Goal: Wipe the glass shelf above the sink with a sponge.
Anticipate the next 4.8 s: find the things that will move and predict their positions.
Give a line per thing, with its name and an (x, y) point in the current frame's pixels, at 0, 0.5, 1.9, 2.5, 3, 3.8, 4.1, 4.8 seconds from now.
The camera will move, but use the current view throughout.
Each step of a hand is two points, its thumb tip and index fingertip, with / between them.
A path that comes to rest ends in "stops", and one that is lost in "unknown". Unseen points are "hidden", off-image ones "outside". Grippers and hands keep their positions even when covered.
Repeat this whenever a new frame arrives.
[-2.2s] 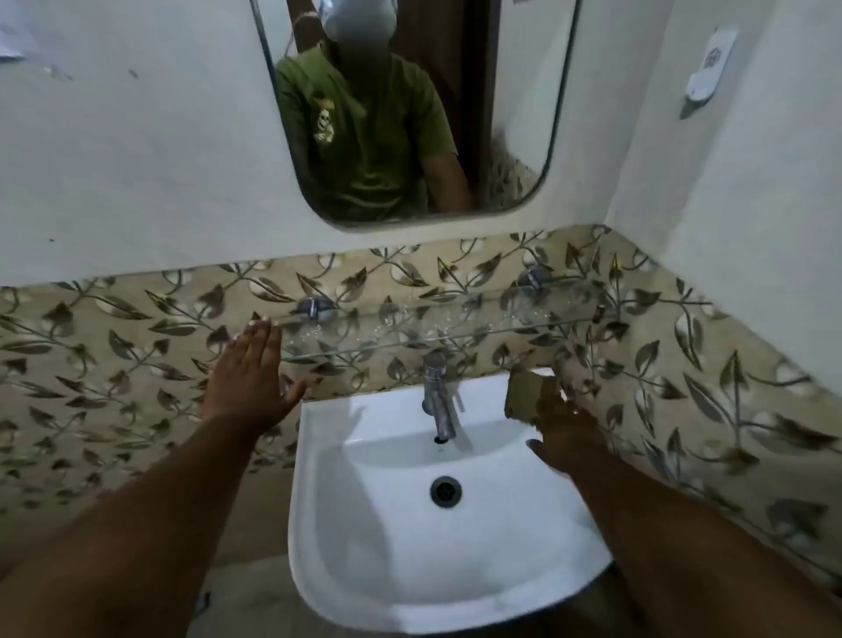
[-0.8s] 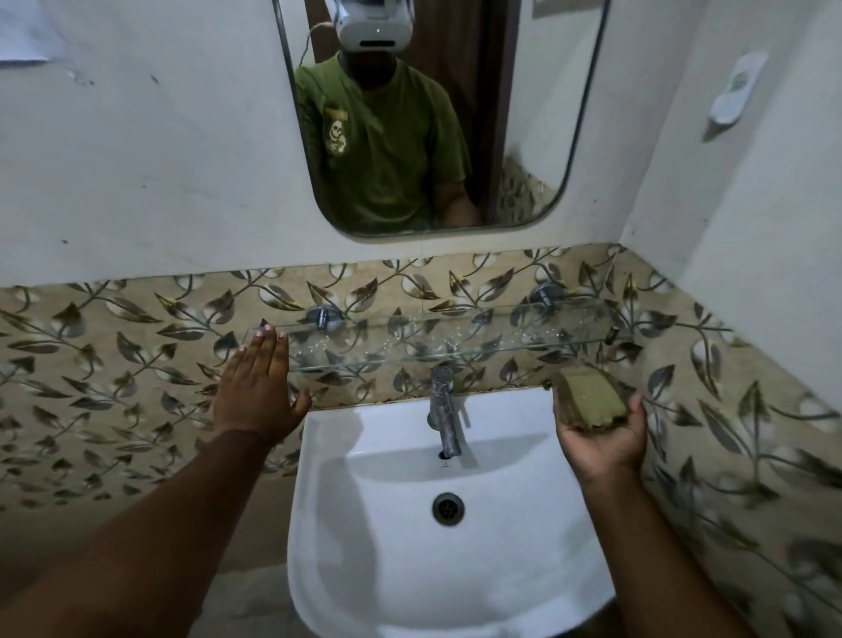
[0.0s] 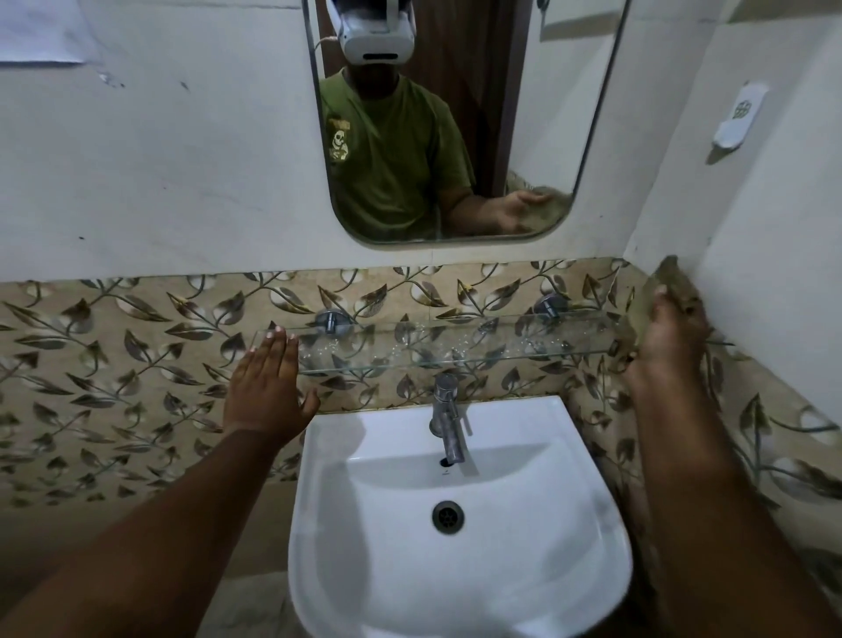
olive-green sponge pad: (662, 295) (592, 305) (427, 330) (552, 327) (366, 337) (431, 343) (576, 328) (592, 336)
left hand: (310, 400)/(284, 345) (309, 397)/(285, 343) (308, 395)/(284, 341) (312, 394)/(285, 344) (310, 395)/(292, 338) (292, 401)/(278, 343) (298, 399)/(284, 344) (298, 397)/(286, 337)
right hand: (656, 292)/(658, 286) (525, 312)/(571, 304) (378, 367)/(403, 324) (493, 339)/(534, 332) (305, 357)/(352, 327) (414, 381)/(421, 342) (529, 349)/(555, 320) (310, 408)/(306, 424)

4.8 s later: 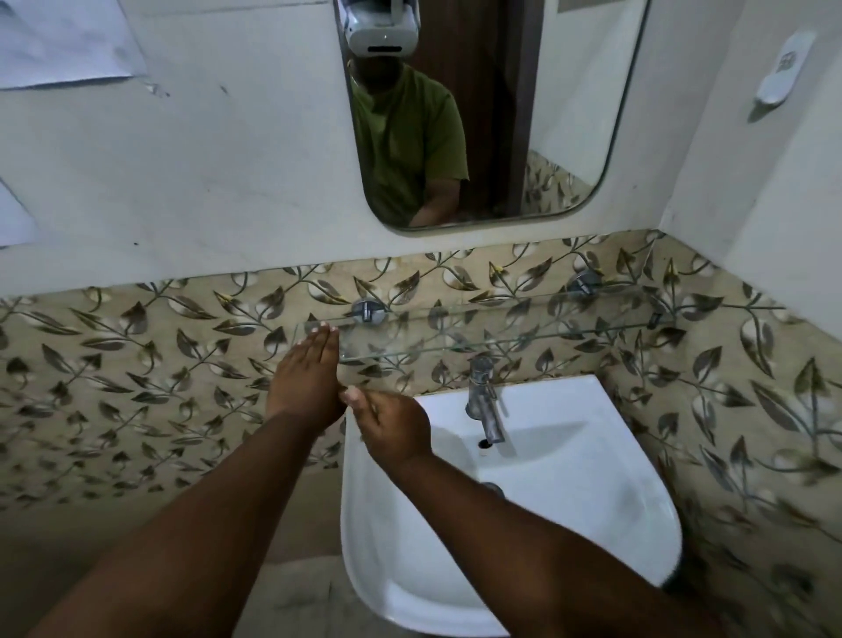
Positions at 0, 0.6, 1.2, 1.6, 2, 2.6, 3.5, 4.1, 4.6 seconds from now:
olive-green sponge pad: (630, 310) (643, 316) (474, 335) (357, 354) (404, 393) (492, 317) hidden hidden (510, 300)
left hand: (342, 384)/(327, 327) (346, 390)/(327, 334) (373, 369)/(338, 325) (309, 324)/(321, 318) (299, 388)/(308, 337) (323, 406)/(308, 342) (310, 421)/(304, 349) (331, 426)/(309, 350) (339, 418)/(307, 350)
right hand: (356, 392)/(352, 408) (691, 329)/(643, 327) (527, 336)/(476, 323) (414, 340)/(350, 333) (464, 361)/(397, 366) (459, 332)/(467, 311) (514, 331)/(495, 321) (337, 346)/(334, 348) (547, 263)/(542, 261)

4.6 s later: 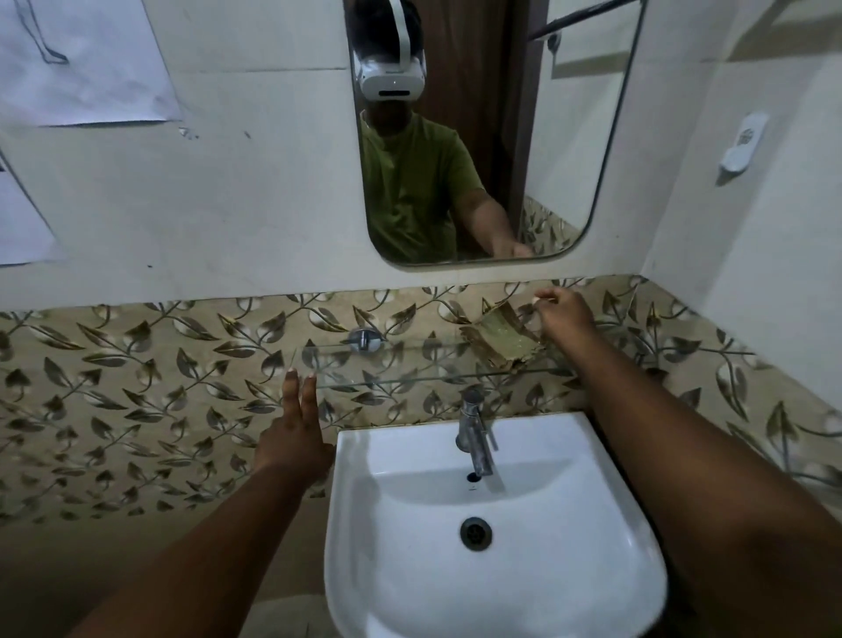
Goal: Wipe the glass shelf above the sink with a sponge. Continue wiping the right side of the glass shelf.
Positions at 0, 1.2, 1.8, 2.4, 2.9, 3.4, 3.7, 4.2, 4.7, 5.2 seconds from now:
olive-green sponge pad: (503, 335) (362, 357) (583, 357) (503, 344) (376, 389) (567, 378) (443, 355) (366, 358) (590, 360) (642, 309)
right hand: (538, 302)/(534, 300) (346, 402)/(342, 360) (573, 333)/(572, 331) (477, 351)/(481, 351) (382, 380)/(380, 388) (585, 343)/(560, 347) (487, 311)/(442, 336) (429, 320)/(380, 362) (622, 314)/(584, 336) (643, 311)/(641, 298)

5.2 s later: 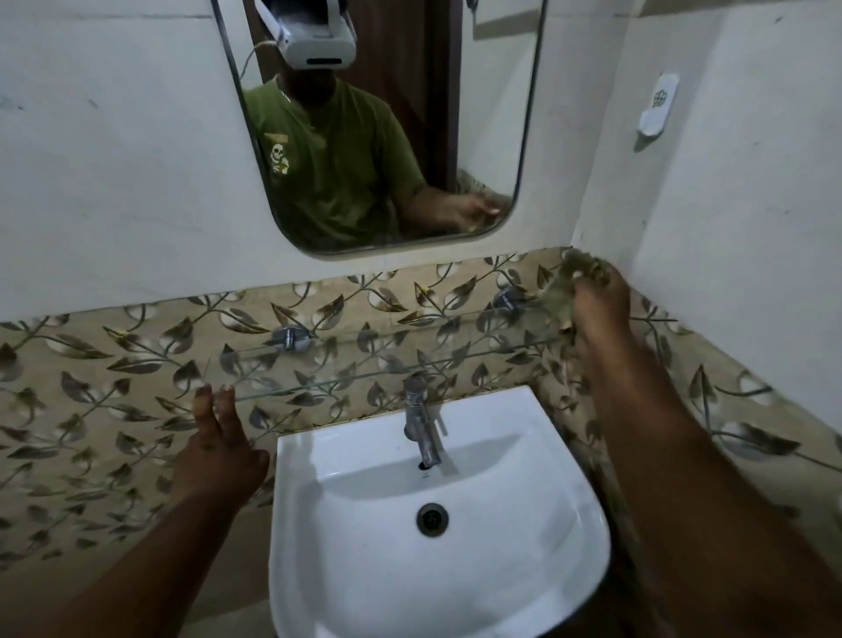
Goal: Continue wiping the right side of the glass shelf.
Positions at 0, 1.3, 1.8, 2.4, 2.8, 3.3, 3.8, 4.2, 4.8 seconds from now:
olive-green sponge pad: (568, 284) (495, 328) (340, 351) (399, 346) (294, 356) (348, 346) (495, 325) (359, 470) (526, 331)
left hand: (261, 460)/(224, 394) (268, 428)/(255, 367) (270, 427)/(251, 366) (252, 426)/(241, 363) (230, 421)/(205, 355) (240, 441)/(233, 371) (264, 443)/(266, 373) (255, 456)/(270, 384) (293, 457)/(279, 390)
right hand: (569, 286)/(567, 272) (449, 348)/(470, 317) (286, 396)/(316, 345) (380, 402)/(369, 338) (269, 401)/(259, 353) (317, 406)/(301, 352) (480, 361)/(464, 323) (369, 473)/(347, 463) (567, 333)/(583, 314)

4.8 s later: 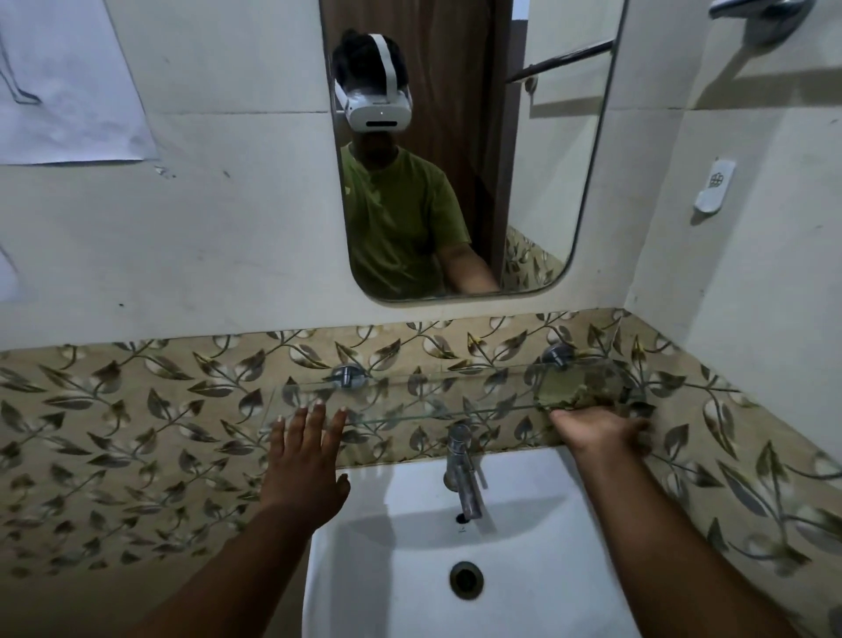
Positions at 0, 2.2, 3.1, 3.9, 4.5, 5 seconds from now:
olive-green sponge pad: (576, 387) (585, 433) (507, 391) (630, 387) (500, 388) (478, 383)
left hand: (341, 491)/(334, 423) (361, 461)/(334, 423) (359, 465)/(332, 418) (354, 473)/(330, 419) (364, 465)/(333, 418) (354, 467)/(326, 424)
right hand: (619, 392)/(636, 374) (634, 431)/(586, 409) (480, 399)/(483, 382) (612, 386)/(606, 371) (443, 379)/(480, 359) (452, 393)/(456, 365)

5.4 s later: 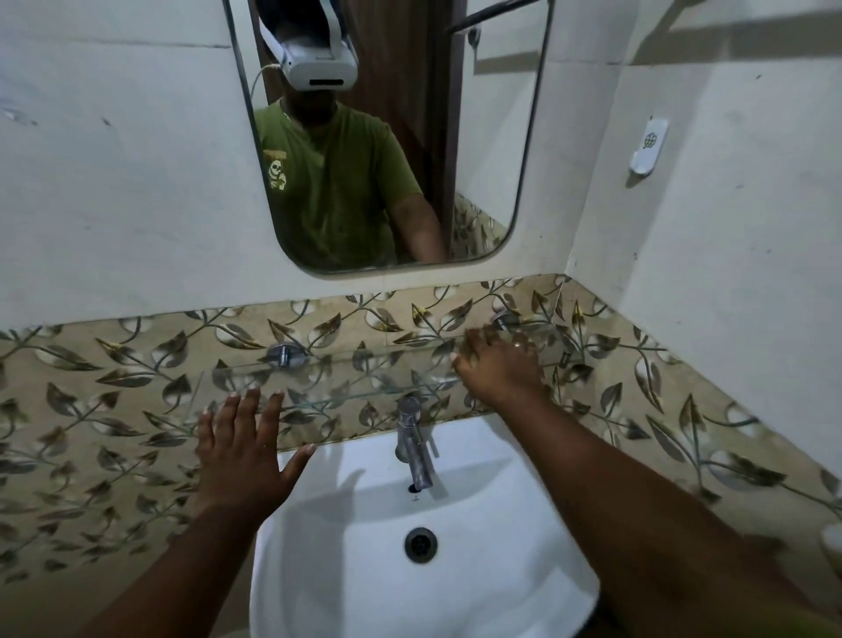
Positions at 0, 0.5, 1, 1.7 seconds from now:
olive-green sponge pad: (497, 342) (360, 384) (499, 457) (496, 439)
left hand: (309, 441)/(272, 405) (294, 462)/(268, 401) (293, 455)/(266, 397) (289, 450)/(262, 402)
right hand: (456, 353)/(472, 329) (341, 403)/(342, 387) (500, 436)/(481, 452) (477, 472)/(478, 430)

